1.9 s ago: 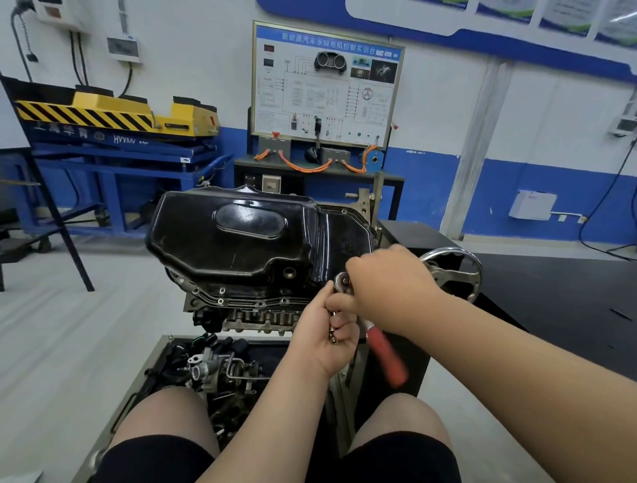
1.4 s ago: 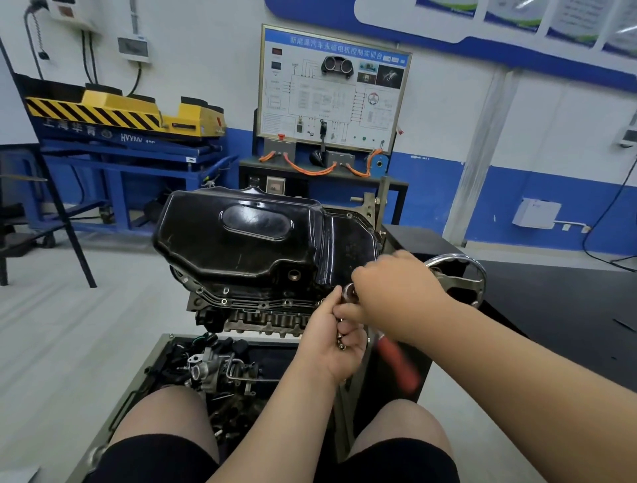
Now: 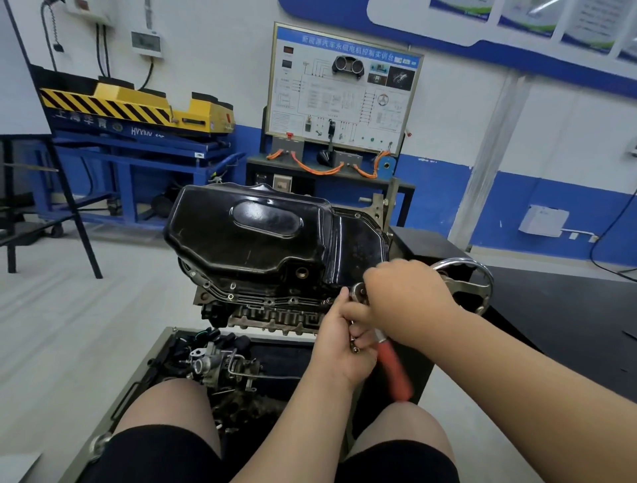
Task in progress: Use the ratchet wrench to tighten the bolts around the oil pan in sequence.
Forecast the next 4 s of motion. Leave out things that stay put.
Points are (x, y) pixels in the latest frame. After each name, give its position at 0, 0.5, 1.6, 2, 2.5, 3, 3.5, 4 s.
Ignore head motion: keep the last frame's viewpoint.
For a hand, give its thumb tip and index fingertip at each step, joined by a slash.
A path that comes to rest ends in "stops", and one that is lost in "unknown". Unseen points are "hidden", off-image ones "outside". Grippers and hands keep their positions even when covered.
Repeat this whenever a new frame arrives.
red-handled ratchet wrench: (382, 344) (392, 344) (389, 266) (377, 252) (389, 265) (392, 283) (393, 280) (387, 337)
handful of metal bolts: (353, 344) (353, 345) (347, 335) (347, 335) (343, 335) (342, 329) (342, 336) (344, 334)
left hand: (352, 286)/(361, 302) (351, 289)/(360, 303) (346, 277)/(354, 293) (349, 277)/(356, 295) (344, 274)/(353, 293) (346, 276)/(352, 290) stops
right hand: (337, 296)/(374, 295) (340, 300)/(374, 295) (348, 283)/(356, 275) (357, 281)/(348, 269) (349, 282)/(332, 239) (346, 276)/(363, 272) (346, 284)/(368, 280) (344, 285)/(378, 287)

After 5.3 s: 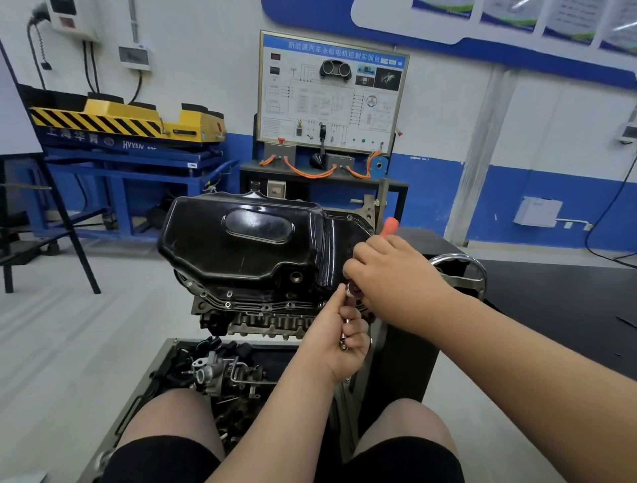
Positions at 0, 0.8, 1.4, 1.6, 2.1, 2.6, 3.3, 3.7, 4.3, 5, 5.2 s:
red-handled ratchet wrench: (373, 256) (373, 340) (387, 284) (386, 289) (387, 329) (382, 302) (379, 327) (384, 300) (369, 302) (379, 270) (380, 276)
handful of metal bolts: (342, 341) (332, 339) (335, 335) (332, 337) (334, 338) (331, 338) (330, 342) (328, 342) (330, 337) stops
left hand: (345, 284)/(351, 301) (343, 288)/(342, 302) (341, 283)/(345, 298) (342, 289)/(341, 300) (343, 285)/(345, 298) (338, 285)/(340, 300) (341, 288)/(342, 301) (335, 290)/(335, 303) (346, 303)/(333, 308) (337, 286)/(341, 300) (335, 287)/(338, 300)
right hand: (354, 282)/(348, 268) (326, 298)/(353, 288) (341, 282)/(344, 277) (340, 286)/(359, 281) (336, 285)/(369, 282) (328, 295)/(352, 285) (332, 286)/(352, 286) (330, 291)/(348, 286) (334, 289)/(351, 293) (330, 289)/(351, 278) (328, 290)/(351, 278)

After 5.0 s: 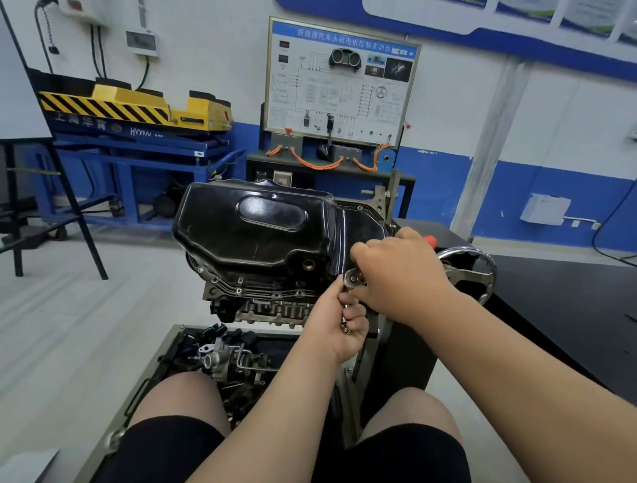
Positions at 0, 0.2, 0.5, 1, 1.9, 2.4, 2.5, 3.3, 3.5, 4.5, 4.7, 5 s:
red-handled ratchet wrench: (392, 260) (393, 265) (393, 264) (401, 264) (389, 284) (390, 304) (390, 305) (372, 300) (369, 295) (365, 282) (362, 287) (338, 330)
handful of metal bolts: (344, 324) (343, 324) (340, 328) (318, 334) (306, 335) (306, 339) (307, 340) (298, 322) (301, 322) (296, 328) (300, 330) (307, 323)
left hand: (349, 275)/(353, 288) (346, 275)/(351, 288) (343, 273)/(349, 291) (325, 303)/(326, 304) (305, 312)/(312, 309) (303, 310)/(314, 307) (304, 309)/(316, 307) (304, 292)/(311, 294) (305, 294)/(307, 297) (305, 290)/(307, 293) (305, 285)/(308, 293) (309, 282)/(309, 287)
right hand: (343, 277)/(365, 266) (341, 278)/(365, 267) (341, 279)/(358, 264) (345, 277)/(348, 271) (351, 290)/(359, 289) (342, 316)/(352, 308) (343, 322)/(353, 312) (328, 314)/(339, 307) (327, 308)/(338, 299) (292, 273)/(323, 273) (291, 275)/(324, 281) (293, 284)/(326, 281)

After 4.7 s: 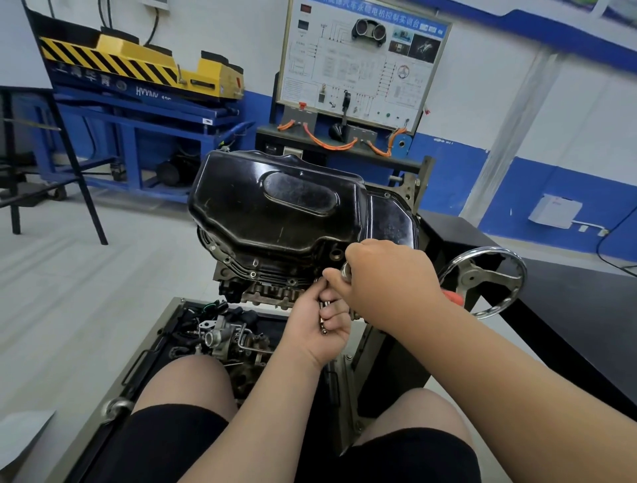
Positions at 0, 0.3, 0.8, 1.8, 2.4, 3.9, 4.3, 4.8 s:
red-handled ratchet wrench: (398, 286) (367, 330) (376, 317) (339, 325) (395, 244) (398, 248) (381, 227) (395, 253)
handful of metal bolts: (322, 325) (330, 317) (331, 316) (324, 320) (334, 319) (332, 321) (336, 320) (331, 322)
left hand: (329, 275)/(335, 286) (334, 273)/(337, 279) (334, 268)/(337, 279) (339, 269)/(337, 280) (342, 259)/(348, 275) stops
right hand: (321, 266)/(360, 276) (325, 276)/(361, 275) (330, 265)/(371, 274) (332, 262)/(379, 284) (350, 261)/(349, 247) (347, 258)/(358, 245) (358, 256)/(350, 238) (344, 267)/(356, 253)

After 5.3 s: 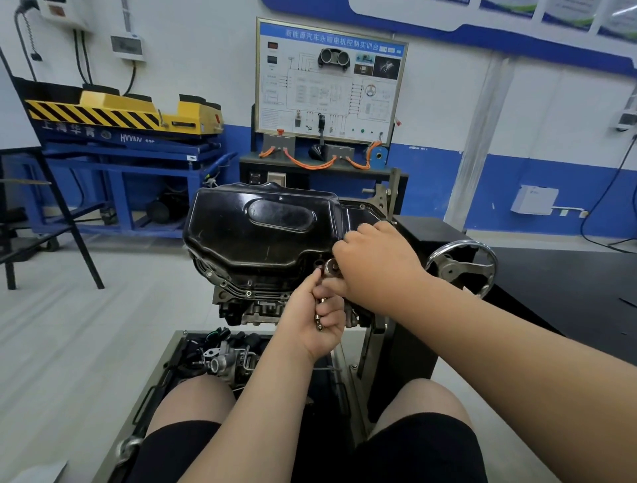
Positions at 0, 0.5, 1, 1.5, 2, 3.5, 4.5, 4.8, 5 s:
red-handled ratchet wrench: (370, 276) (337, 322) (363, 319) (372, 259) (369, 258) (367, 281) (362, 254) (356, 328) (366, 268)
right hand: (321, 273)/(349, 266) (317, 272)/(363, 281) (319, 278)/(350, 274) (329, 268)/(328, 259) (332, 275)/(324, 262) (325, 281)/(345, 276) (331, 276)/(328, 271) (316, 286)/(349, 286) (326, 276)/(318, 266)

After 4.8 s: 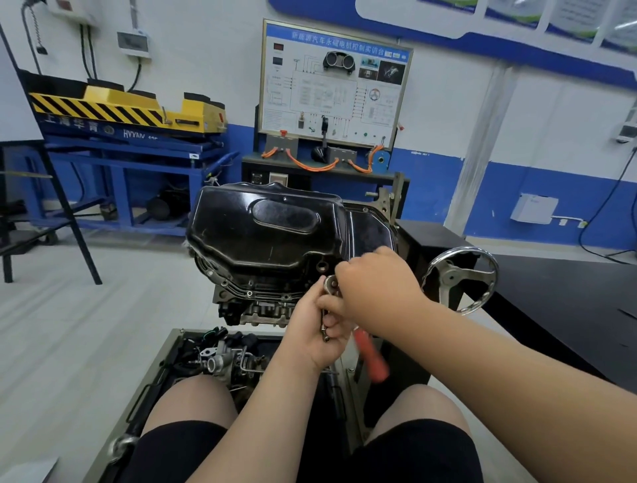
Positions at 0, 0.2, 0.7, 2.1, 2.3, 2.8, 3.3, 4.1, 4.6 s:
red-handled ratchet wrench: (358, 332) (369, 272) (357, 247) (334, 327) (348, 238) (370, 272) (375, 315) (371, 266) (366, 255)
right hand: (318, 288)/(352, 289) (329, 278)/(321, 268) (331, 270)/(332, 263) (315, 282)/(361, 286) (335, 268)/(327, 258) (326, 276)/(338, 265) (324, 280)/(358, 274) (331, 270)/(335, 257) (331, 268)/(333, 260)

